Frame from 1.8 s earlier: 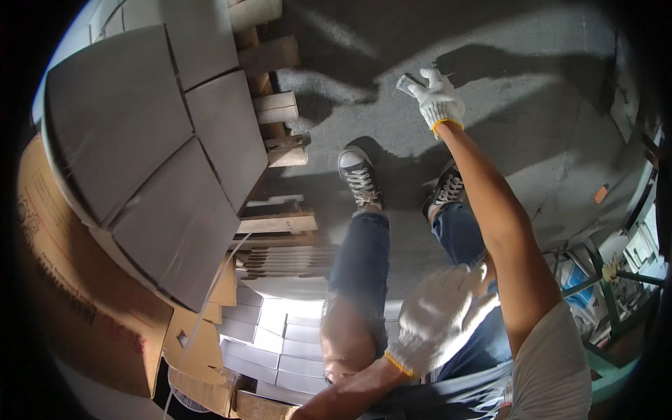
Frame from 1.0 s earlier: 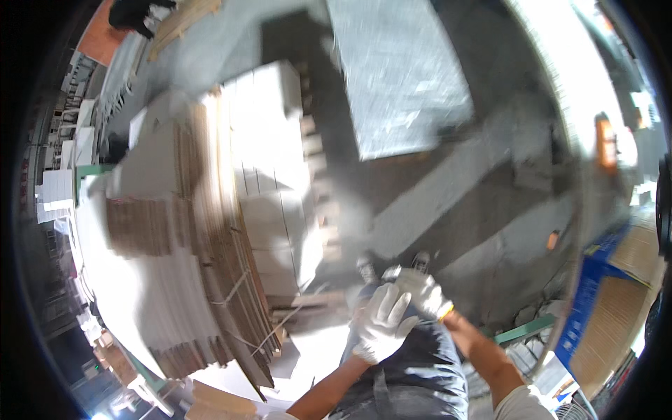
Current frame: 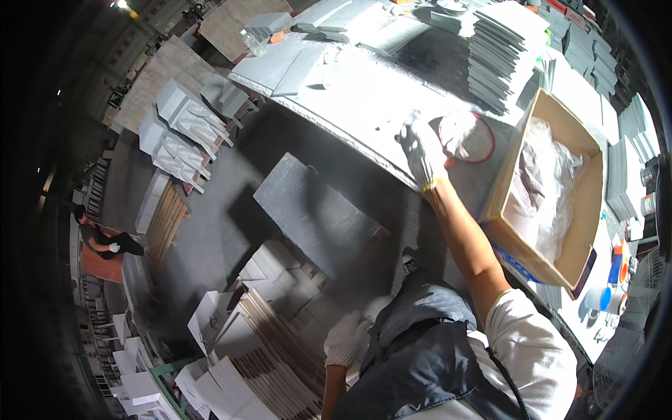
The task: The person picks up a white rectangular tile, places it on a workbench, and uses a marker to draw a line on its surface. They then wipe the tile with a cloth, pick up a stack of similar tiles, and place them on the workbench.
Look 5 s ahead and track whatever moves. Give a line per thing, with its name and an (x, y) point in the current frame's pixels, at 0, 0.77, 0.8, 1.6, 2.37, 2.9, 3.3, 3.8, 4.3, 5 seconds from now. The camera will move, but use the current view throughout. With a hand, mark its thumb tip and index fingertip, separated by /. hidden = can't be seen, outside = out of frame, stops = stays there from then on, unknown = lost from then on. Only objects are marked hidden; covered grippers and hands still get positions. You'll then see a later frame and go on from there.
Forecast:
small gray folded sanding pad: (412, 118) (436, 100) stops
small white plastic bottle: (329, 86) (329, 86) (329, 86) (329, 86) (329, 86) (331, 84) (389, 94) (379, 83) stops
left hand: (369, 323)/(364, 321) (379, 276)/(372, 275) (381, 277)/(373, 275) (375, 240)/(370, 235) (316, 158)/(310, 150) (295, 109)/(283, 102) (299, 105)/(285, 98) (290, 101)/(280, 102) (289, 96)/(286, 106) (289, 88)/(297, 86)
right hand: (414, 127)/(410, 122) (403, 142)/(398, 142) (401, 145)/(398, 141) (421, 177)/(416, 171) (387, 165)/(386, 160) (338, 97)/(341, 88) (391, 102)/(404, 102) (364, 111)/(378, 108) (302, 92)/(315, 97) (306, 81)/(308, 91)

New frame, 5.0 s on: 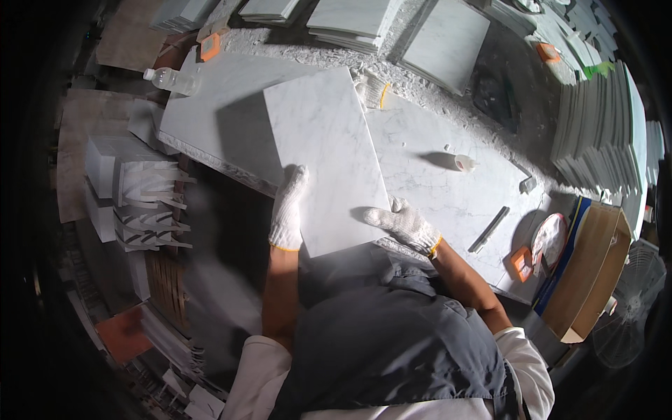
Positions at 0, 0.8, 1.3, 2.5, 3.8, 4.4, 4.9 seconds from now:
white rectangular marble tile: (328, 157) (311, 170) (315, 172) (383, 194) (362, 186) (370, 181) (393, 199)
left hand: (286, 169)/(302, 163) (276, 204)/(282, 189) (261, 202)/(266, 197) (328, 231)/(330, 215) (310, 198)/(320, 189) (327, 208)/(329, 201) (343, 232)/(342, 215)
right hand: (363, 213)/(353, 205) (410, 242)/(403, 251) (422, 225)/(401, 235) (418, 257)/(409, 258) (422, 241)/(406, 238) (412, 254)/(402, 238) (427, 230)/(412, 225)

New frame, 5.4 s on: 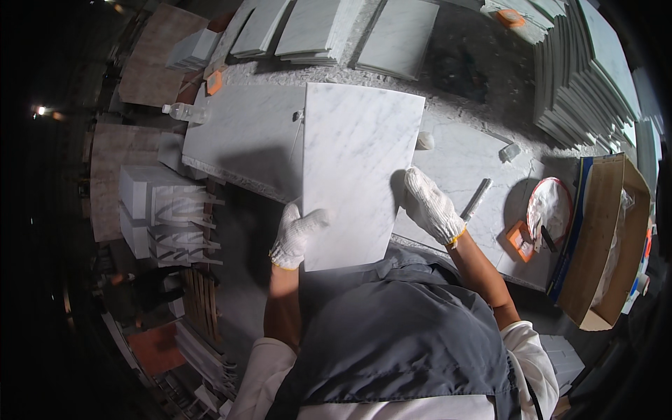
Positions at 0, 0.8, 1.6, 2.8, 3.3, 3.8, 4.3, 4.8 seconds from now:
white rectangular marble tile: (355, 173) (408, 117) (399, 127) (403, 139) (395, 133) (381, 132) (360, 142) (354, 142)
left hand: (327, 214)/(330, 194) (280, 144)/(319, 121) (292, 144)/(297, 125) (331, 156)/(312, 130) (243, 166)/(281, 135) (320, 209)/(342, 191) (331, 231)/(348, 208) (329, 226)/(344, 211)
right hand: (404, 184)/(394, 183) (459, 139)/(455, 142) (437, 156)/(436, 164) (419, 177)/(423, 177) (426, 165)/(432, 166) (430, 170)/(432, 155) (415, 175)/(416, 157) (415, 155)/(409, 144)

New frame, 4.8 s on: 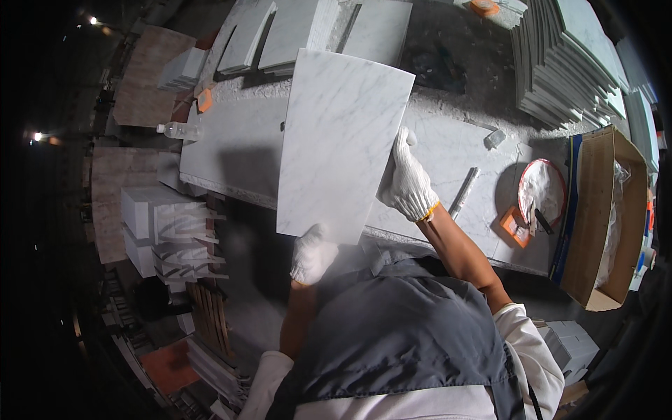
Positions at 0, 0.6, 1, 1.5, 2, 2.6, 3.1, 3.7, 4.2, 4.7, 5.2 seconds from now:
white rectangular marble tile: (338, 145) (345, 135) (350, 143) (338, 166) (347, 171) (287, 222) (333, 159) (359, 128) (309, 154) (338, 177) (339, 177)
left hand: (319, 228)/(334, 212) (315, 223)/(315, 204) (307, 218)/(308, 209) (274, 210)/(269, 187) (225, 182)/(236, 162) (215, 153)/(242, 133) (206, 140)/(234, 130) (319, 182)/(341, 163) (264, 155)/(271, 146) (306, 176)/(312, 172) (310, 179)/(313, 175)
right hand: (401, 152)/(393, 142) (417, 130)/(388, 124) (431, 128)/(399, 122) (442, 143)/(415, 142) (394, 201)/(389, 189) (340, 259)/(310, 238) (381, 202)/(376, 194) (417, 169)/(413, 165) (404, 188)/(386, 177) (382, 226)/(379, 223) (384, 229)/(381, 224)

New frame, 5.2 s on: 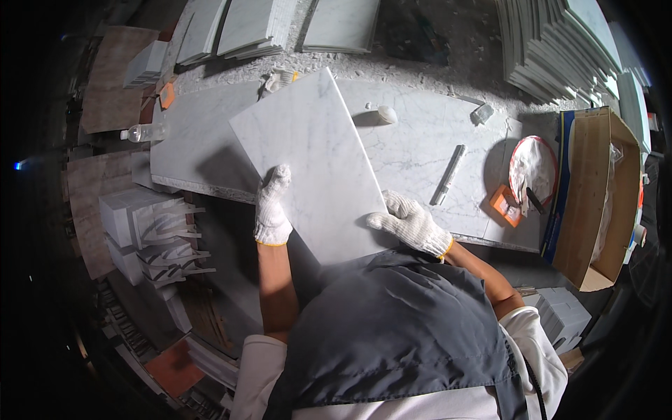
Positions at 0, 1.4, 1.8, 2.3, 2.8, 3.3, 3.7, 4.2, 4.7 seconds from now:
small gray folded sanding pad: (482, 113) (482, 109) (422, 160) (341, 145) (343, 143) (342, 144) (335, 135) (336, 136) (379, 191)
white rectangular marble tile: (313, 166) (332, 185) stops
left hand: (282, 171)/(285, 166) (307, 166)/(311, 167) (313, 168)/(314, 168) stops
right hand: (367, 222)/(364, 214) (480, 108)/(493, 113) (437, 168)/(443, 156) (365, 154)/(359, 145) (366, 154)/(370, 153) (364, 157)/(365, 152) (363, 150)/(357, 141) (364, 149)/(357, 141) (407, 220)/(396, 200)

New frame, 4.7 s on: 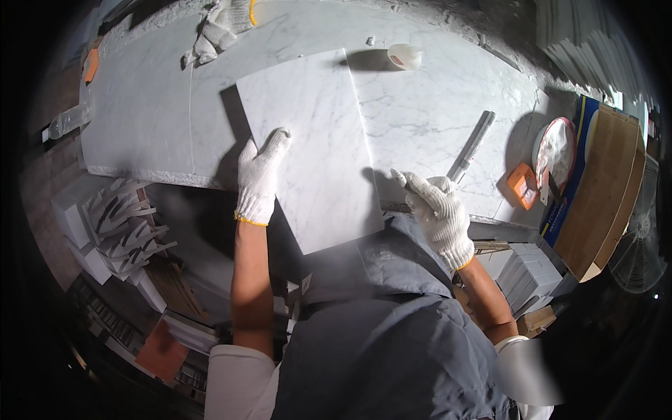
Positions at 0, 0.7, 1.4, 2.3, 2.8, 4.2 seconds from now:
small gray folded sanding pad: (399, 177) (411, 170) (410, 171) (408, 169) (336, 100) (511, 110)
white rectangular marble tile: (313, 147) (314, 149) (313, 148) (312, 148) (313, 148) (298, 126)
left hand: (285, 133)/(280, 127) (277, 131)/(277, 126) (277, 131)/(277, 126) (279, 132)/(278, 125) (279, 132)/(278, 128) (228, 109)/(205, 112)
right hand: (416, 200)/(403, 176) (414, 195)/(413, 166) (417, 195)/(419, 174) (413, 191)/(414, 167) (360, 118)/(353, 104) (494, 130)/(520, 109)

